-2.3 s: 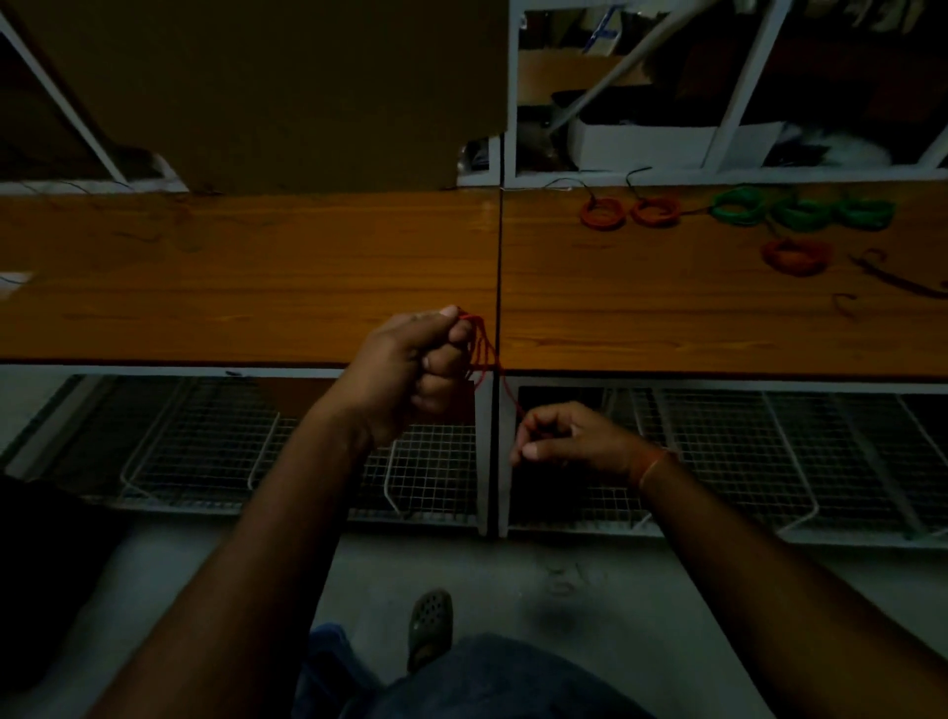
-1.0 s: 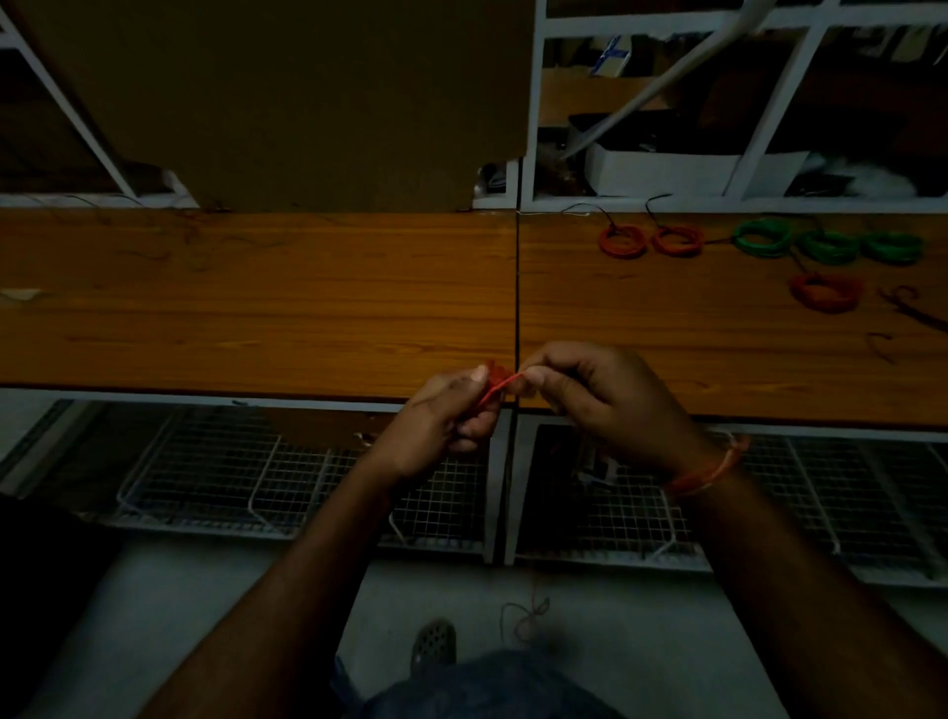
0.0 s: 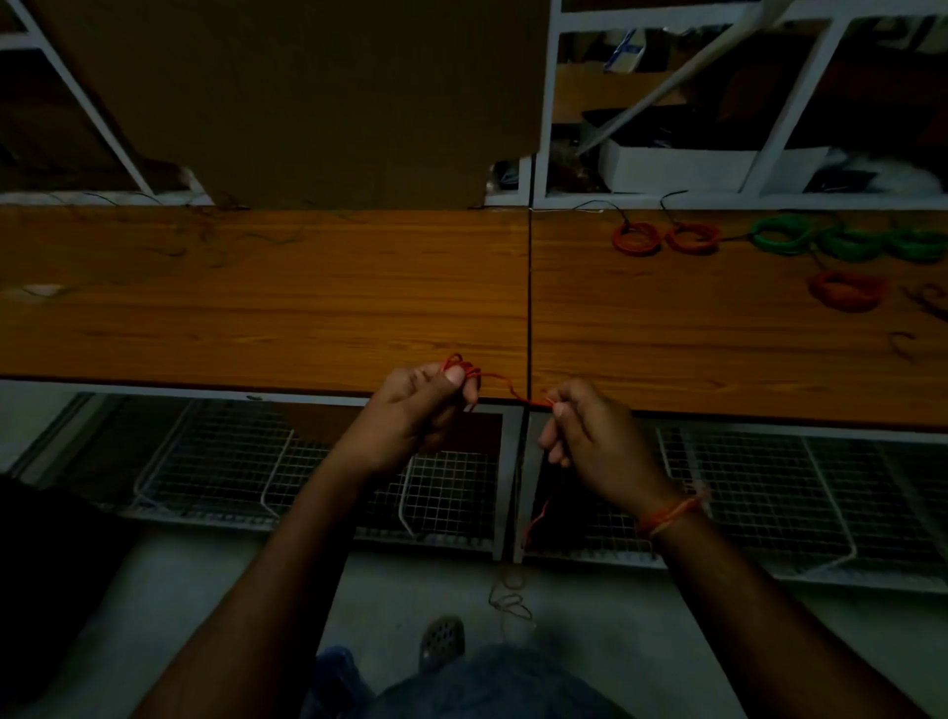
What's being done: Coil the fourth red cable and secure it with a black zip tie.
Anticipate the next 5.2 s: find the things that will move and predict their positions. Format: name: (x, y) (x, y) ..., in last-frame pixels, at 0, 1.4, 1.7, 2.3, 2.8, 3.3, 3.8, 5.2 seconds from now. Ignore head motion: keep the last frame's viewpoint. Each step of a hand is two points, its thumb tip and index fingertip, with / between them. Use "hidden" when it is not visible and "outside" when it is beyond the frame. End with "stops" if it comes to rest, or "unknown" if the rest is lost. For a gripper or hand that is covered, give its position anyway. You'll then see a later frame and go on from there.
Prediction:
red cable: (465, 369) (451, 353) (415, 358) (504, 413) (521, 429) (519, 410) (533, 417) (457, 436)
left hand: (461, 370)/(476, 399) (406, 325)/(435, 318) (366, 327)/(398, 307) (503, 413)/(536, 420) (513, 413)/(555, 452) (494, 396)/(499, 423) (491, 398)/(495, 413) (446, 384)/(468, 404)
right hand: (560, 402)/(544, 406) (559, 484)/(551, 499) (546, 519)/(537, 530) (577, 326)/(561, 362) (579, 341)/(563, 365) (514, 429)/(504, 412) (537, 425)/(530, 428) (527, 471)/(505, 466)

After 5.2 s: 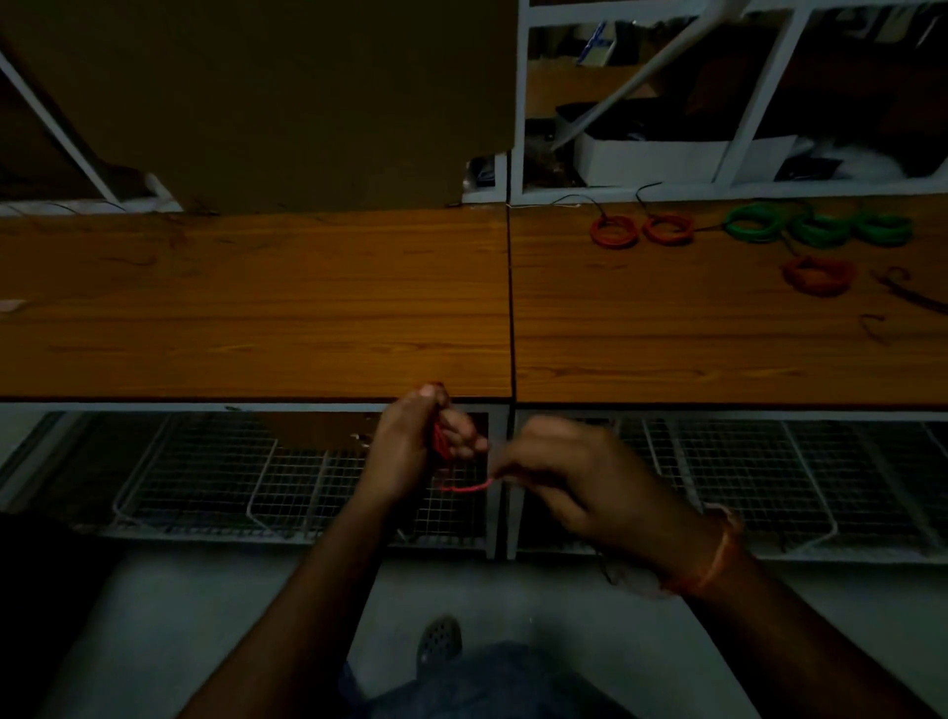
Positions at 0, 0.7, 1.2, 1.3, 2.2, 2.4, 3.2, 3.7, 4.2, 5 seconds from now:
red cable: (441, 439) (504, 434) (523, 448) (522, 445) (431, 399) (418, 401) (410, 411) (490, 427) (501, 454) (498, 467)
left hand: (429, 387)/(452, 405) (480, 407)/(484, 445) (484, 403)/(492, 433) (476, 398)/(488, 426) (382, 382)/(378, 393) (367, 387)/(362, 401) (366, 374)/(392, 385) (481, 416)/(493, 446) (466, 416)/(488, 451) (459, 423)/(471, 446)
right hand: (514, 470)/(492, 467) (516, 395)/(505, 394) (521, 403)/(502, 431) (523, 399)/(508, 430) (582, 464)/(584, 464) (584, 490)/(579, 498) (541, 443)/(551, 477) (547, 375)/(550, 418) (564, 367)/(557, 400) (490, 450)/(476, 453)

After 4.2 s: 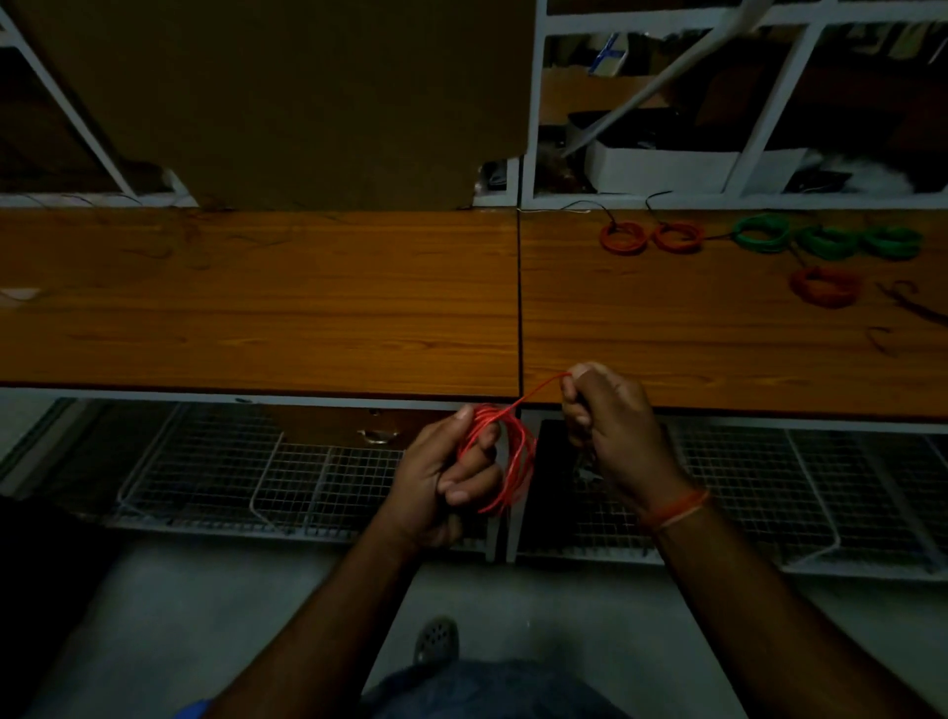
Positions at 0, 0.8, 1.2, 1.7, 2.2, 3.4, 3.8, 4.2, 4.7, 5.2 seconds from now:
red cable: (510, 449) (505, 463) (514, 458) (523, 448) (411, 406) (417, 413) (450, 423) (473, 428) (504, 445) (506, 468)
left hand: (476, 411)/(497, 445) (468, 418)/(481, 440) (481, 410)/(506, 442) (479, 401)/(478, 436) (364, 390)/(360, 402) (366, 380)/(374, 395) (443, 403)/(464, 469) (479, 425)/(483, 460) (489, 428)/(490, 463) (470, 423)/(480, 450)
right hand: (573, 367)/(566, 399) (498, 446)/(483, 449) (519, 441)/(494, 437) (527, 435)/(505, 398) (588, 467)/(572, 464) (504, 535)/(501, 532) (492, 540)/(507, 528) (496, 491)/(518, 491) (518, 420)/(513, 422) (512, 442)/(481, 427)

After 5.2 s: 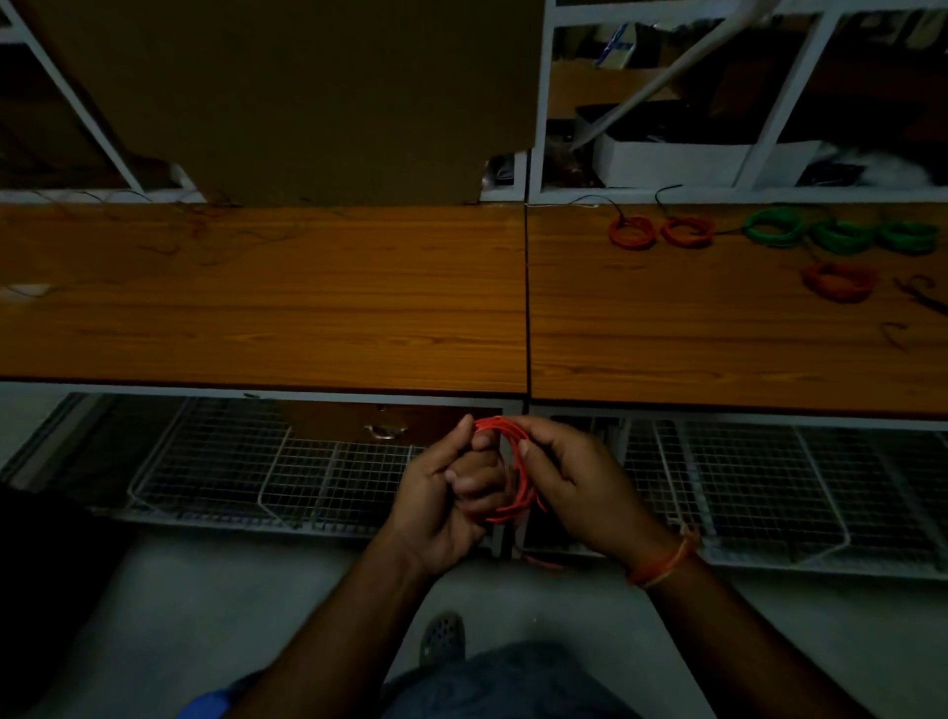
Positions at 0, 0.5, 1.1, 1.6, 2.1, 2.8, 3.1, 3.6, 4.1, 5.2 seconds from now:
red cable: (515, 464) (509, 450) (473, 440) (507, 444) (507, 436) (487, 381) (525, 352) (646, 304) (687, 284) (653, 287)
left hand: (480, 419)/(490, 445) (473, 404)/(506, 411) (475, 407)/(500, 408) (500, 430)/(518, 465) (483, 400)/(499, 437) (462, 321)/(487, 358) (502, 302)/(497, 335) (615, 262)/(621, 292) (649, 249)/(665, 269) (630, 246)/(639, 262)
right hand: (522, 438)/(490, 422) (526, 445)/(510, 448) (489, 519)/(517, 534) (518, 434)/(526, 439) (522, 394)/(492, 397) (495, 342)/(484, 366) (552, 334)/(533, 344) (685, 289)/(681, 282) (696, 280)/(700, 285) (672, 262)/(661, 249)

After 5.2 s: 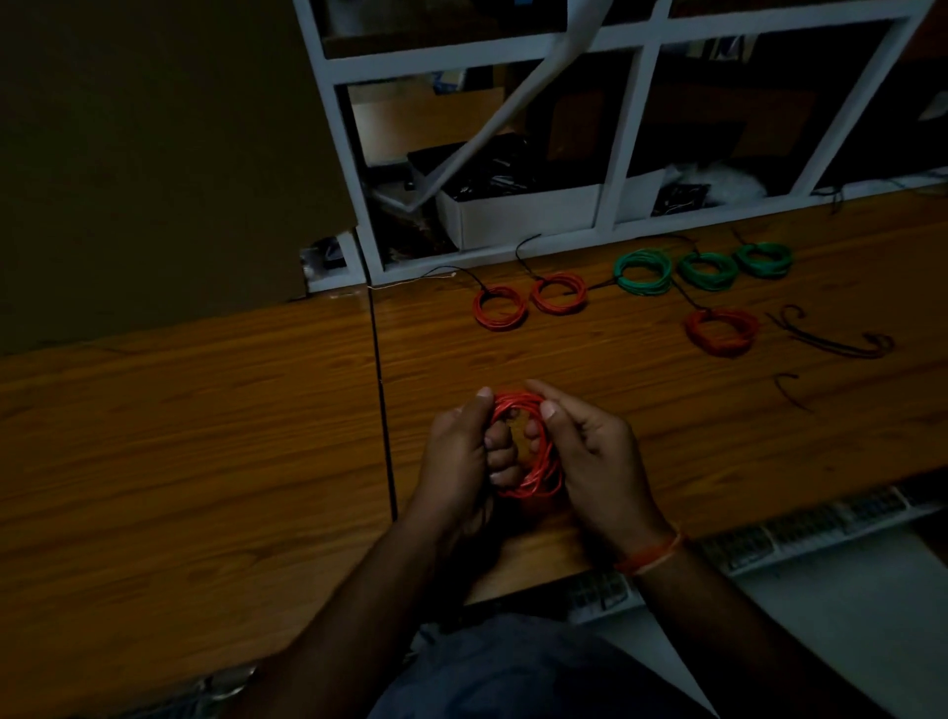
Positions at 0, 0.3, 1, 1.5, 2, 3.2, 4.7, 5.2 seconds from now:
red cable: (533, 445) (547, 453) (728, 408) (752, 392) (750, 390) (743, 384) (746, 399) (747, 403)
black zip tie: (832, 348) (832, 348) (832, 348) (832, 348) (806, 361) (738, 334) (740, 347) (735, 346)
left hand: (491, 390)/(506, 421) (507, 398)/(501, 407) (717, 362)/(711, 370) (726, 354)/(730, 364) (726, 352)/(725, 362) (709, 357)/(710, 359) (731, 351)/(730, 383) (731, 353)/(733, 387)
right hand: (549, 404)/(531, 380) (558, 413)/(547, 384) (724, 380)/(715, 366) (792, 356)/(781, 356) (844, 362)/(831, 362) (769, 385)/(772, 387) (776, 353)/(768, 341) (756, 346)/(748, 333)

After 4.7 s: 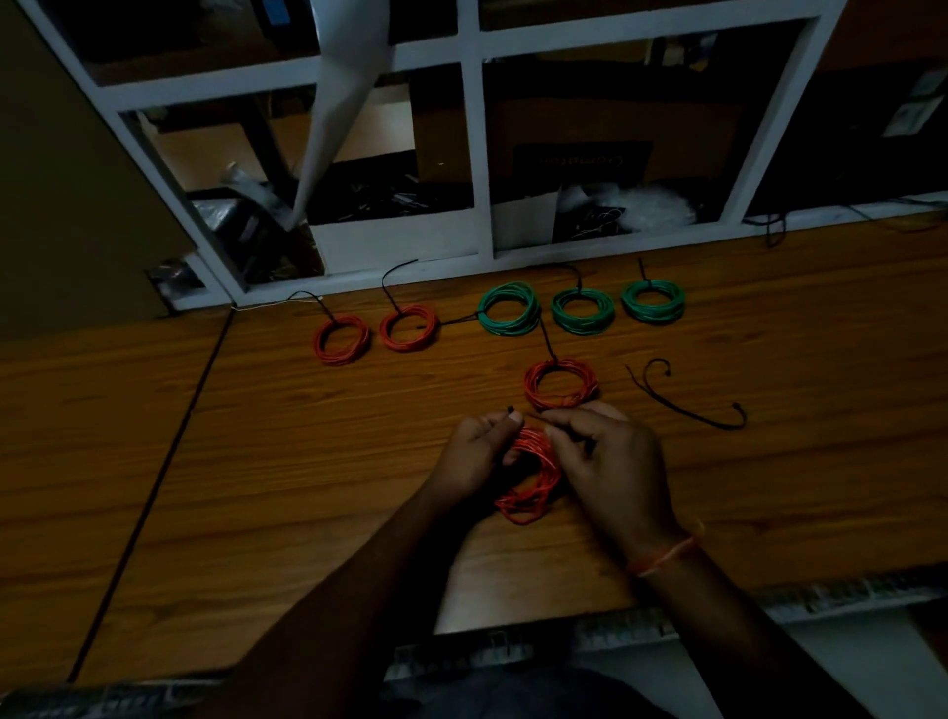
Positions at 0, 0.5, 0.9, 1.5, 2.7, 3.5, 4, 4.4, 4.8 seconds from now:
red cable: (530, 474) (530, 480) (529, 481) (529, 482) (529, 494) (530, 493) (535, 483) (534, 483) (531, 474)
black zip tie: (527, 414) (528, 411) (523, 411) (523, 411) (518, 414) (518, 415) (530, 431) (519, 394) (532, 378)
right hand: (550, 428)/(543, 412) (541, 414)/(536, 399) (535, 418)/(530, 405) (533, 416)/(529, 406) (524, 412)/(523, 408) (524, 414)/(521, 414) (514, 394)/(520, 408) (520, 342)/(515, 353) (541, 317)/(534, 329)

